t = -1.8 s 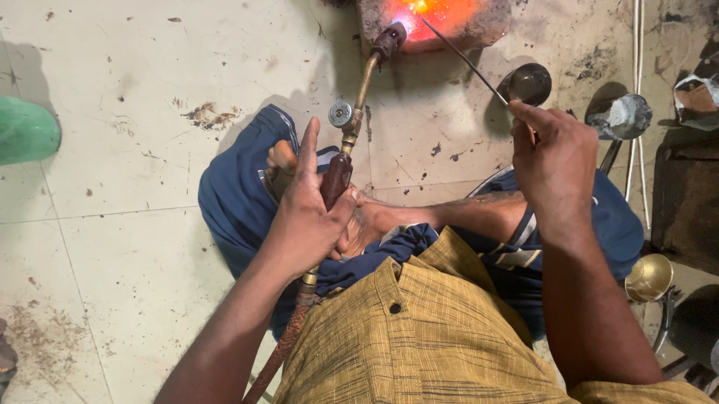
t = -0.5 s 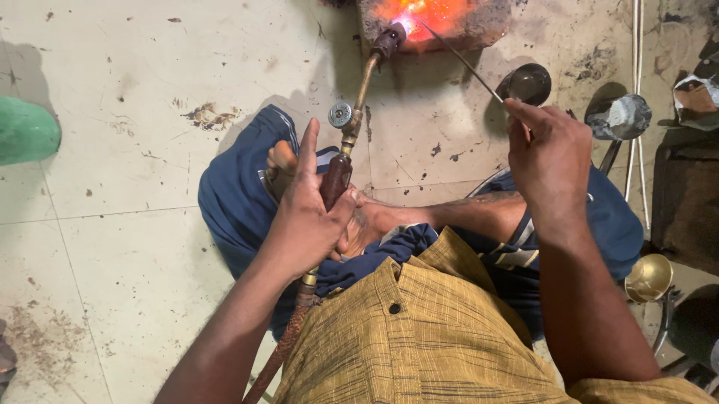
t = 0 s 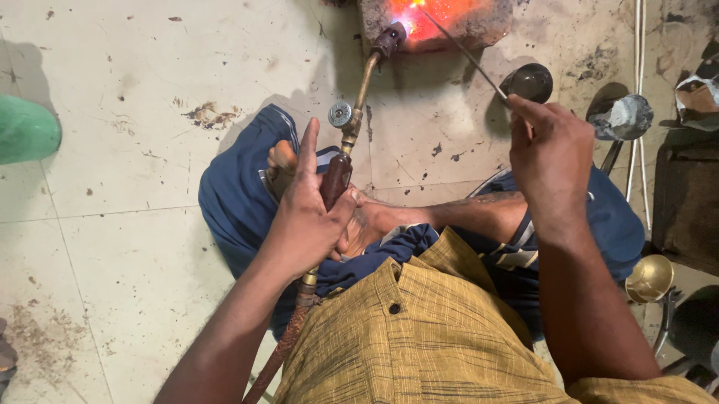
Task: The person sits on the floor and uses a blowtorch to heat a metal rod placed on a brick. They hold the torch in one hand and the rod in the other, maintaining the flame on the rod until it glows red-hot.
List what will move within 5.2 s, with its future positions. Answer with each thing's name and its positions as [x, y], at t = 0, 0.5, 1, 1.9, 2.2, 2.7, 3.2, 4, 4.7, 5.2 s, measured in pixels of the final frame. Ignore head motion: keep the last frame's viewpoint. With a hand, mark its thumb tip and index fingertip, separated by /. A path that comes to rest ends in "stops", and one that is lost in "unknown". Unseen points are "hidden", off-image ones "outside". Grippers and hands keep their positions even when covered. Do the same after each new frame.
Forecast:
long thin metal rod tool: [466, 57] [466, 59] [463, 63] [466, 56] [464, 55] [473, 56] [476, 42] [474, 47] [479, 43] [468, 55]
right hand: [512, 114]/[513, 100] [515, 118]/[512, 103] [514, 119]/[509, 103] [516, 114]/[514, 100] [514, 112]/[511, 97] [519, 115]/[515, 94] [526, 105]/[517, 85] [519, 99]/[520, 81] [537, 99]/[530, 82] [519, 102]/[520, 90]

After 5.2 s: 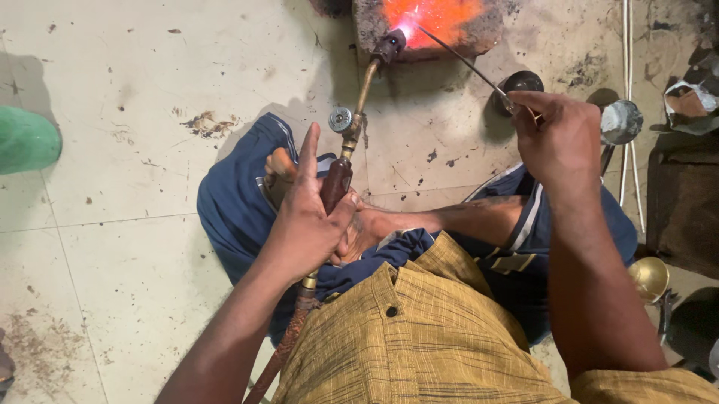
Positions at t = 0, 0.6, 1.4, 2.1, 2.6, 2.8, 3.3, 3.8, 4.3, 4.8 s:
long thin metal rod tool: [465, 62] [465, 59] [469, 56] [477, 50] [473, 52] [469, 62] [473, 58] [475, 54] [472, 61] [471, 65]
right hand: [517, 108]/[517, 96] [517, 109]/[513, 92] [515, 107]/[512, 91] [529, 104]/[523, 93] [529, 116]/[517, 93] stops

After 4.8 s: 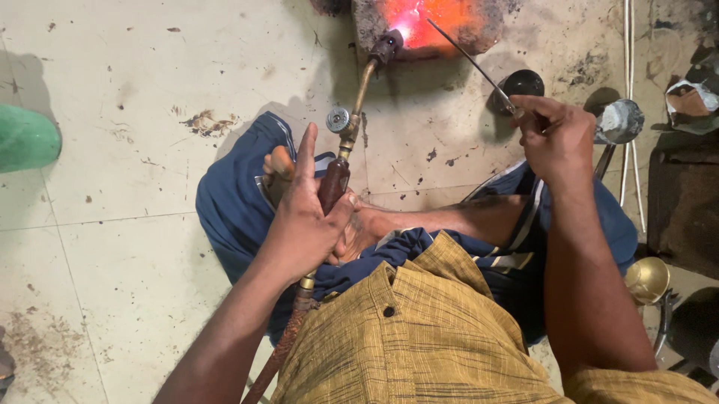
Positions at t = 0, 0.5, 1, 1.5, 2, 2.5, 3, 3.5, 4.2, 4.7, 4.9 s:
long thin metal rod tool: [472, 62] [472, 60] [480, 53] [482, 50] [488, 48] [480, 50] [480, 55] [488, 49] [482, 55] [483, 45] [479, 54]
right hand: [527, 115]/[518, 97] [530, 116]/[520, 101] [541, 109]/[529, 95] [540, 109]/[529, 92] [541, 99]/[529, 84] [535, 94]/[525, 80] [533, 98]/[527, 88] [543, 99]/[537, 89] [542, 98]/[533, 87] stops

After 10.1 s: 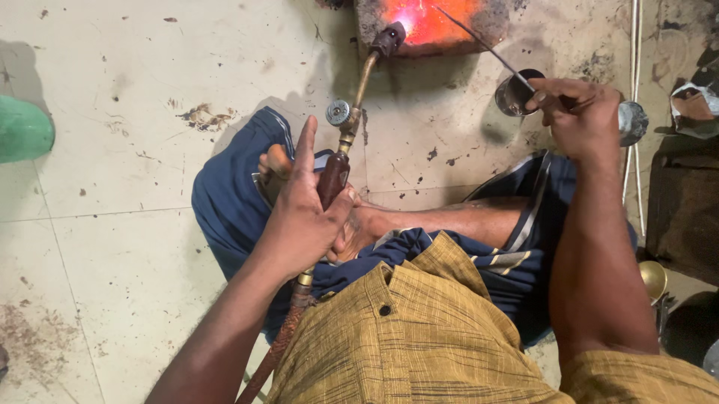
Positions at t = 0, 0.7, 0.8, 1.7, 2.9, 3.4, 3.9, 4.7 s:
long thin metal rod tool: [488, 48] [481, 56] [479, 56] [490, 53] [506, 55] [499, 46] [501, 42] [504, 41]
right hand: [548, 97]/[535, 84] [536, 100]/[530, 84] [537, 102]/[530, 86] [546, 104]/[543, 93] [573, 94]/[568, 92] [569, 88]/[560, 82] [572, 86]/[562, 81] [566, 77]/[578, 84]

